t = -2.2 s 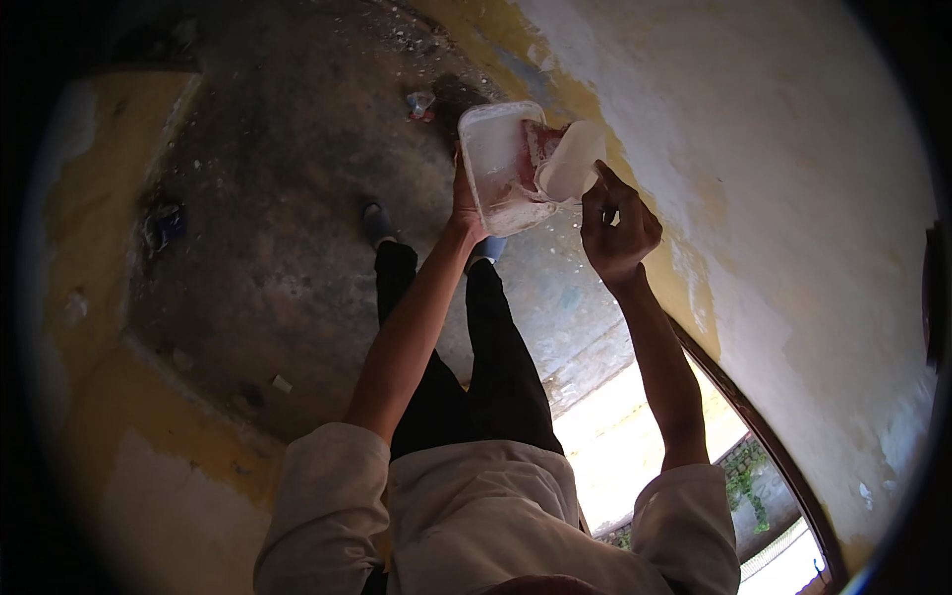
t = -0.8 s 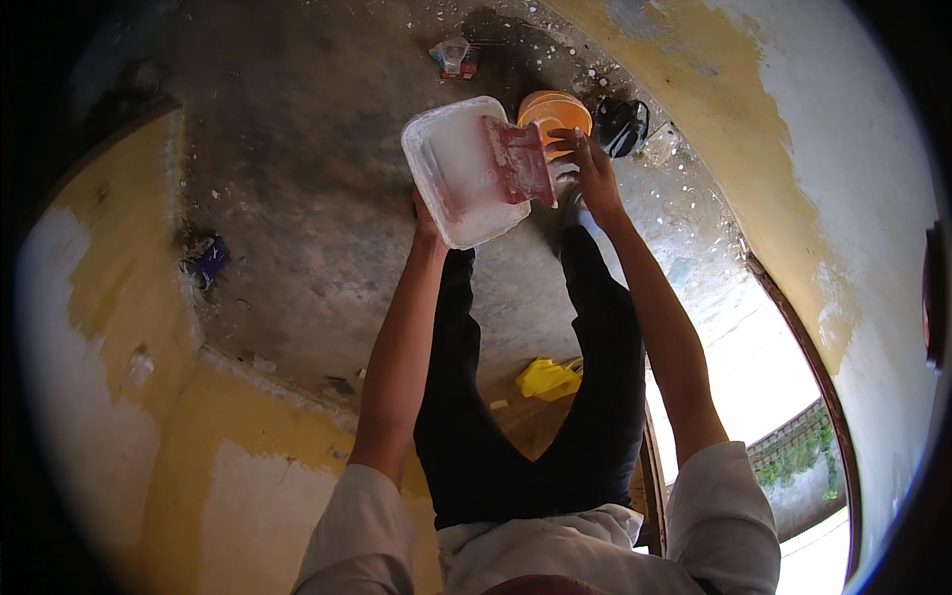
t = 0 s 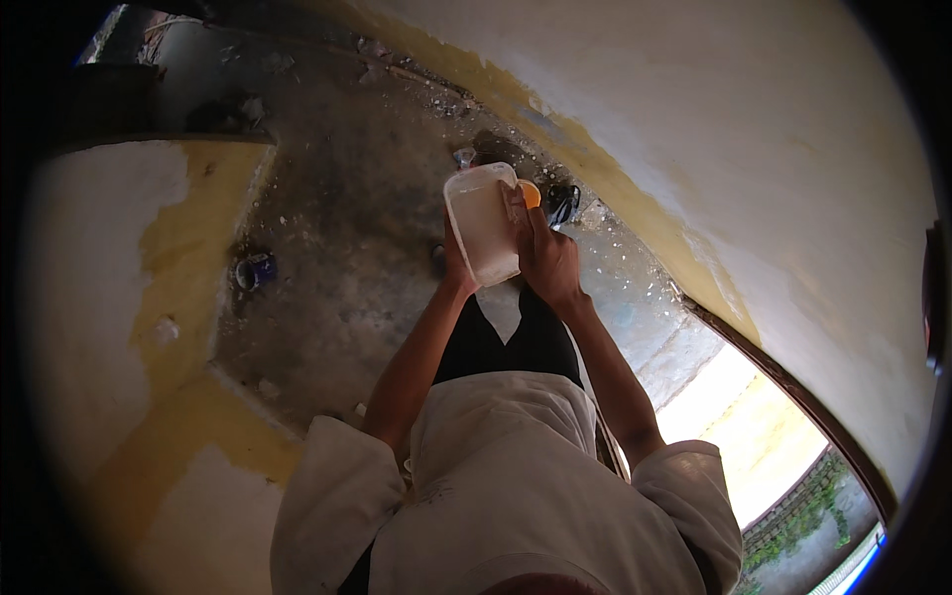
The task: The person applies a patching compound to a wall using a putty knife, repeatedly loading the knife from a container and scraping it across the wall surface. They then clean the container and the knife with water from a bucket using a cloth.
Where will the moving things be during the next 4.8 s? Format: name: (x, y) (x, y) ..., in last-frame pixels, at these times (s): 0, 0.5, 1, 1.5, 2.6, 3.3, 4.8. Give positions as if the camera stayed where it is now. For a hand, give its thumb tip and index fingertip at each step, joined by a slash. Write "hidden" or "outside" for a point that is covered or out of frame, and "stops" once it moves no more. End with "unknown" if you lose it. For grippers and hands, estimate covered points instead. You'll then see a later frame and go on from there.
clear rectangular plastic container: (485, 223) (477, 238) (478, 244) (493, 241) (469, 227) (486, 223) (480, 226)
red plastic putty scraper: (515, 213) (508, 236) (473, 237) (477, 223) (478, 243) (463, 261) (472, 249)
left hand: (452, 210)/(493, 194) (442, 224)/(490, 205) (445, 216)/(485, 190) (453, 199)/(496, 173) (446, 215)/(477, 185) (433, 220)/(475, 179) (424, 218)/(478, 183)
right hand: (523, 230)/(527, 216) (518, 252)/(525, 243) (488, 233)/(502, 229) (496, 210)/(511, 212) (484, 259)/(495, 252) (475, 278)/(487, 267) (479, 261)/(493, 251)

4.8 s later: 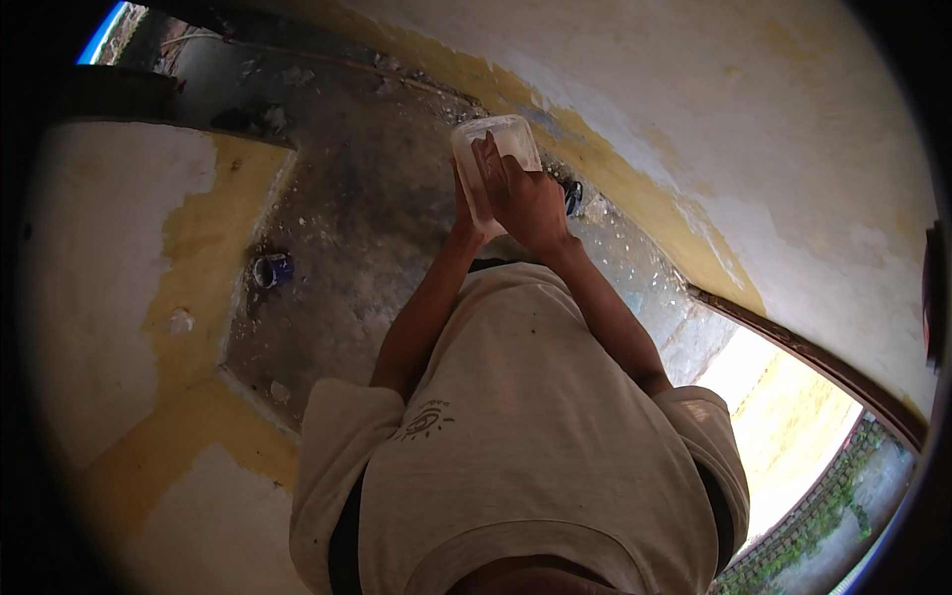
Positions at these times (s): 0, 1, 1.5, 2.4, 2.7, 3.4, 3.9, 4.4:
clear rectangular plastic container: (494, 167) (503, 194) (502, 190) (495, 162) (491, 160) (479, 161) stops
red plastic putty scraper: (489, 170) (496, 156) (503, 144) (484, 184) (487, 166) (499, 162) (478, 168) (487, 164)
left hand: (448, 157)/(491, 135) (460, 160)/(509, 151) (463, 162)/(506, 150) (448, 155)/(495, 136) (443, 155)/(491, 134) (432, 152)/(480, 129) stops
right hand: (495, 179)/(506, 172) (512, 157)/(486, 128) (515, 163)/(518, 156) (497, 205)/(505, 188) (494, 196)/(504, 173) (493, 193)/(508, 176) (488, 189)/(497, 175) (486, 197)/(497, 182)

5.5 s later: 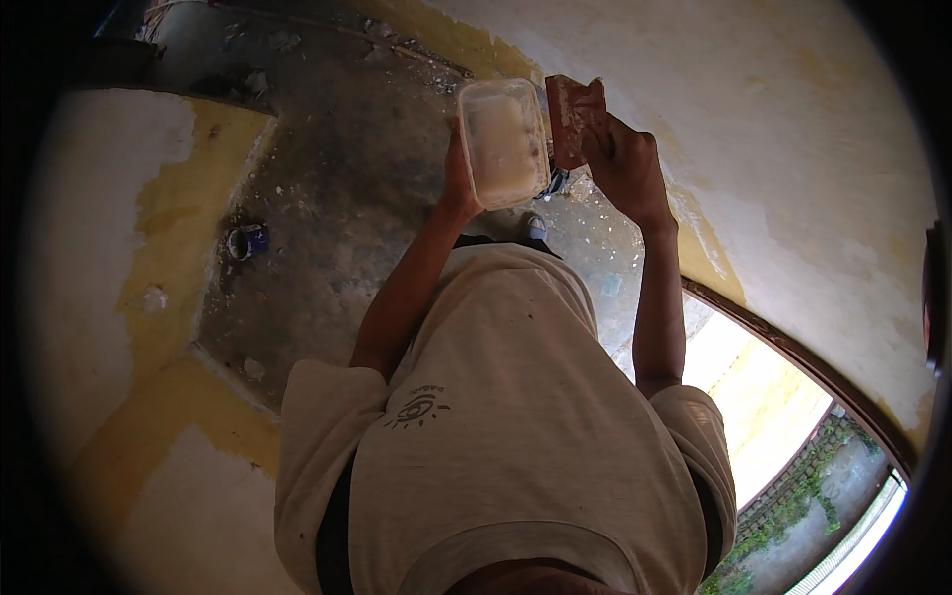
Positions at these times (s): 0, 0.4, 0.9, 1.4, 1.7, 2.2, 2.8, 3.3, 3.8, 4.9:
clear rectangular plastic container: (503, 143) (499, 141) (505, 140) (518, 146) (511, 145) (490, 133) (486, 135) (488, 134) (497, 138) (462, 143)
red plastic putty scraper: (576, 120) (566, 136) (570, 145) (549, 139) (549, 129) (534, 137) (543, 136) (539, 142) (496, 160) (483, 129)
left hand: (453, 117)/(510, 112) (450, 121)/(509, 108) (459, 118)/(516, 108) (470, 119)/(523, 112) (466, 121)/(516, 114) (450, 116)/(500, 101) (453, 126)/(501, 111) (456, 120)/(506, 104) (447, 128)/(500, 113) (429, 120)/(479, 109)
right hand: (589, 136)/(599, 141) (571, 152)/(579, 162) (573, 158)/(580, 166) (558, 153)/(566, 160) (554, 143)/(564, 146) (552, 153)/(559, 152) (554, 158)/(563, 158) (544, 168)/(556, 175) (514, 183)/(526, 182) (486, 137)/(495, 147)

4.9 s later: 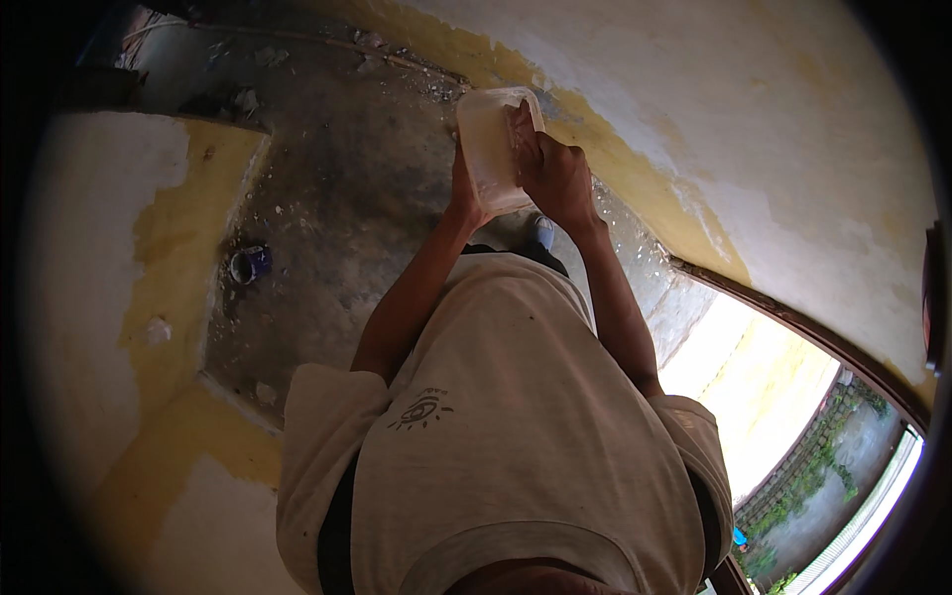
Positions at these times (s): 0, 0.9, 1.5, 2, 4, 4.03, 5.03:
clear rectangular plastic container: (497, 150) (460, 148) (457, 129) (458, 133) (452, 161) (452, 161) (446, 153)
red plastic putty scraper: (522, 137) (496, 134) (493, 120) (484, 124) (451, 153) (446, 157) (431, 163)
left hand: (463, 129)/(510, 117) (425, 136)/(473, 122) (422, 113)/(477, 99) (423, 119)/(471, 107) (420, 141)/(459, 126) (420, 141)/(458, 126) (401, 137)/(449, 125)
right hand: (527, 145)/(534, 154) (500, 142)/(516, 145) (500, 131)/(507, 125) (497, 137)/(504, 137) (463, 166)/(473, 165) (461, 168)/(471, 166) (453, 175)/(463, 173)

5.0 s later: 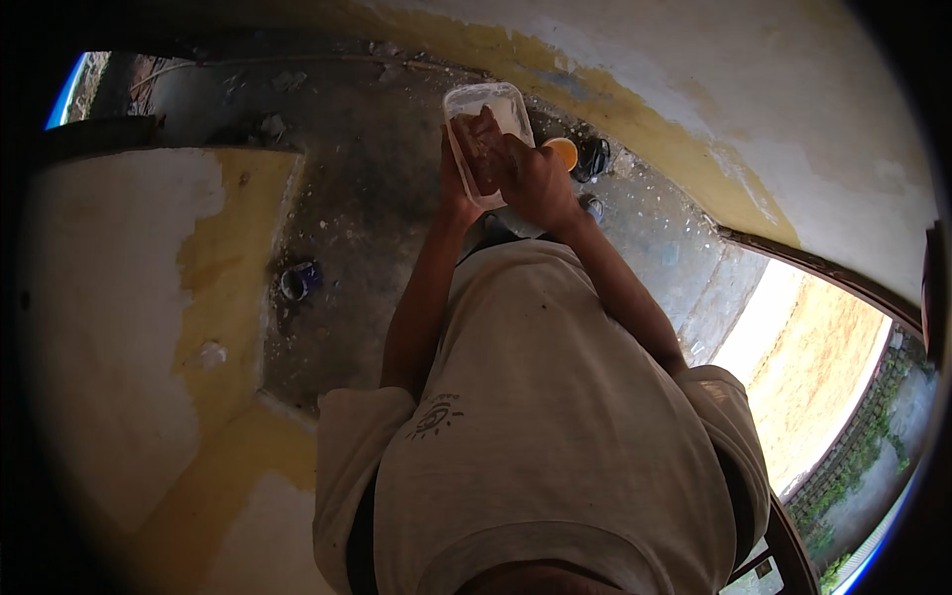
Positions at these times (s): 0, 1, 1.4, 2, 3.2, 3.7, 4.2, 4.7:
clear rectangular plastic container: (488, 140) (483, 135) (492, 137) (504, 148) (527, 173) (544, 159) stops
red plastic putty scraper: (476, 149) (566, 108) (548, 119) (546, 129) (556, 158) (564, 145) (561, 155) (561, 156)
left hand: (441, 128)/(486, 112) (464, 136)/(502, 115) (481, 136)/(510, 118) (453, 128)/(504, 118) (493, 162)/(524, 158) (523, 152)/(538, 152) (537, 153)/(545, 155) (546, 148)/(547, 152)
right hand: (499, 158)/(509, 155) (584, 129)/(595, 140) (570, 136)/(581, 143) (561, 141)/(571, 146) (568, 172)/(573, 174) (574, 154)/(576, 153) (568, 162)/(568, 160) (563, 161)/(562, 161)

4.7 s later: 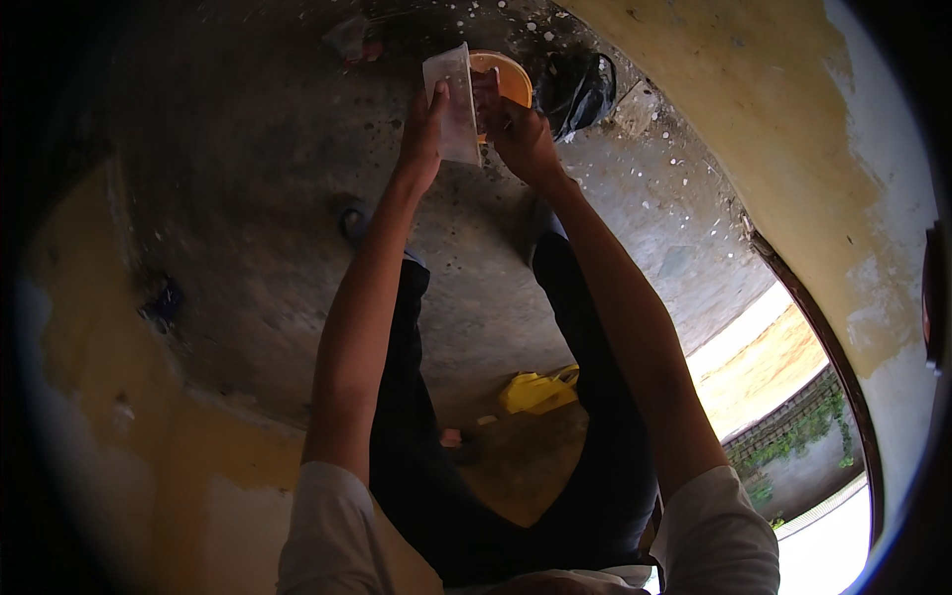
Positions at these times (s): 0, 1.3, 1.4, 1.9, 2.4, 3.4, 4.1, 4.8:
clear rectangular plastic container: (452, 104) (416, 121) hidden hidden hidden hidden hidden hidden
red plastic putty scraper: (485, 100) (443, 120) hidden hidden hidden hidden hidden hidden
small translucent plastic cup: hidden hidden hidden hidden hidden (489, 104) (495, 86) (494, 95)
left hand: (440, 82)/(453, 82) (373, 100)/(445, 86) unknown
right hand: (488, 114)/(488, 111) (465, 161)/(480, 101) (477, 148)/(494, 93) (488, 105)/(497, 82) (478, 103)/(475, 99) (493, 110)/(487, 98) (482, 114)/(475, 96) (513, 94)/(501, 79)

